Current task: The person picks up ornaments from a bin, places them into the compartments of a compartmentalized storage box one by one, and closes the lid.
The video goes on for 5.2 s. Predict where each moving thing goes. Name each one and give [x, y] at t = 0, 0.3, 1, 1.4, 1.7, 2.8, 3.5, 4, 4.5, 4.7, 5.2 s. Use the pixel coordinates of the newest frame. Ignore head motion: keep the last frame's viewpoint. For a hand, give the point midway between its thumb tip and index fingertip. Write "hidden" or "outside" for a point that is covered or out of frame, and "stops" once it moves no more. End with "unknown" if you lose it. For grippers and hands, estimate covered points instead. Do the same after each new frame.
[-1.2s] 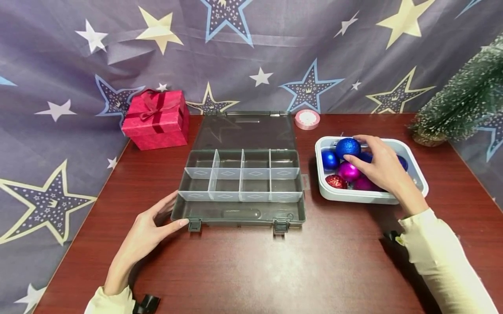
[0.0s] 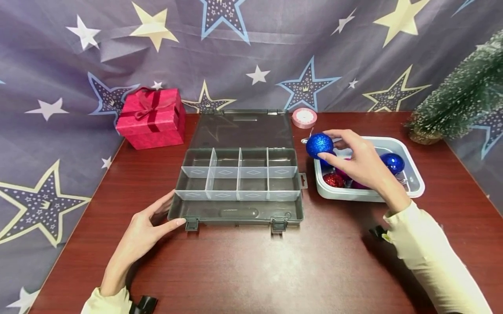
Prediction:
blue glitter ornament: [320, 146] [306, 146] [291, 148] [281, 161] stops
glossy dark blue ornament: [392, 163] [392, 163] [392, 163] [392, 163] [392, 163] [390, 163] [390, 163] [383, 159] [360, 150] [348, 148] [311, 148]
right hand: [317, 146] [304, 146] [287, 147] [291, 148] [328, 142] [382, 162] [382, 163] [375, 159] [356, 151] [345, 149] [310, 148]

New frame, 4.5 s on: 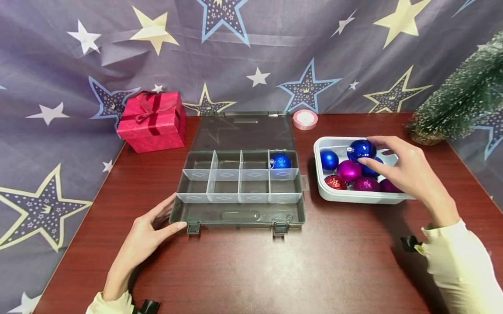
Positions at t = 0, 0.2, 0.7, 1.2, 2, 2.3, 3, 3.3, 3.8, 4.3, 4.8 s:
glossy dark blue ornament: [362, 152] [349, 149] [313, 150] [283, 150] [264, 151] [262, 153] [254, 164] stops
right hand: [358, 152] [346, 151] [312, 150] [281, 149] [260, 151] [259, 152] [276, 152] [305, 148] [327, 153] [322, 158] [321, 159]

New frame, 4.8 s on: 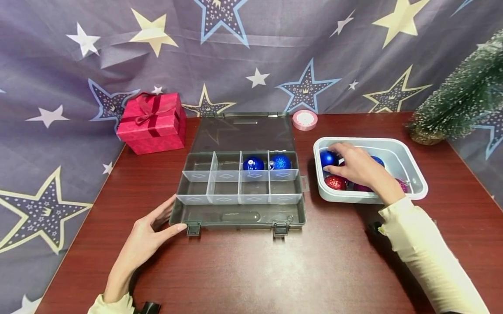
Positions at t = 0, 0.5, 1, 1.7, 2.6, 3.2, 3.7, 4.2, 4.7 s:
matte blue ornament: [329, 160] [329, 157] [333, 147] [313, 144] [267, 147] [241, 150] [235, 152] [229, 164] [229, 164]
right hand: [320, 159] [323, 156] [331, 147] [311, 144] [263, 148] [236, 149] [229, 150] [227, 150] [260, 146]

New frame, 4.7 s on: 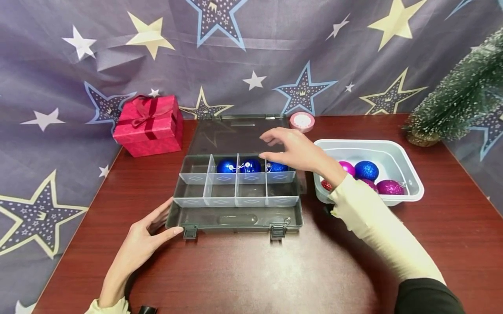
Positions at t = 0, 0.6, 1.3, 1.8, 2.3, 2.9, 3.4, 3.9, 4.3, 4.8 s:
blue glitter ornament: [365, 171] [365, 171] [365, 171] [364, 171] [359, 166] [352, 154] [330, 149] [301, 147] [280, 146] [258, 146]
right hand: [257, 149] [317, 150] [359, 160] [358, 167] [352, 163] [347, 152] [325, 146] [295, 143] [274, 144] [252, 144]

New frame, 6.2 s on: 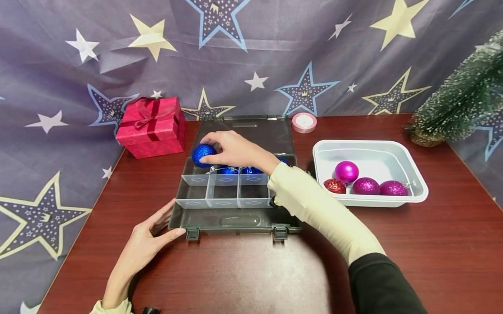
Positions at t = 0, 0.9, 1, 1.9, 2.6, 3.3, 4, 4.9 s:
blue glitter ornament: [204, 155] [201, 168] stops
matte pink ornament: [347, 172] [347, 172] [347, 172] [347, 172] [347, 172] [352, 169] [347, 164] [319, 163]
right hand: [197, 153] [210, 148] [218, 149] [299, 147] [345, 158] [344, 166] [343, 160] [314, 161]

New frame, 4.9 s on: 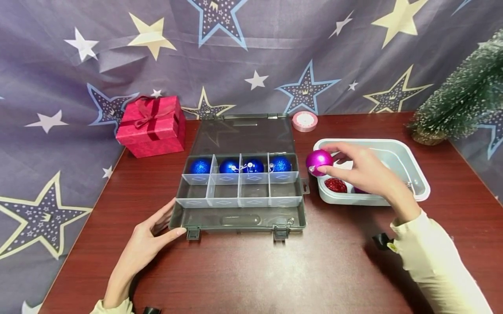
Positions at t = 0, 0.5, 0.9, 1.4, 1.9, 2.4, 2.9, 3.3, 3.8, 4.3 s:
matte pink ornament: [320, 162] [298, 170] [292, 175] [283, 187] stops
red glitter ornament: [336, 185] [336, 185] [336, 185] [336, 185] [336, 185] [335, 184] [335, 182] [337, 176] [335, 164] [320, 162]
right hand: [315, 160] [292, 169] [287, 173] [306, 164] [333, 171] [330, 183] [327, 184] [333, 173] [332, 163] [318, 160]

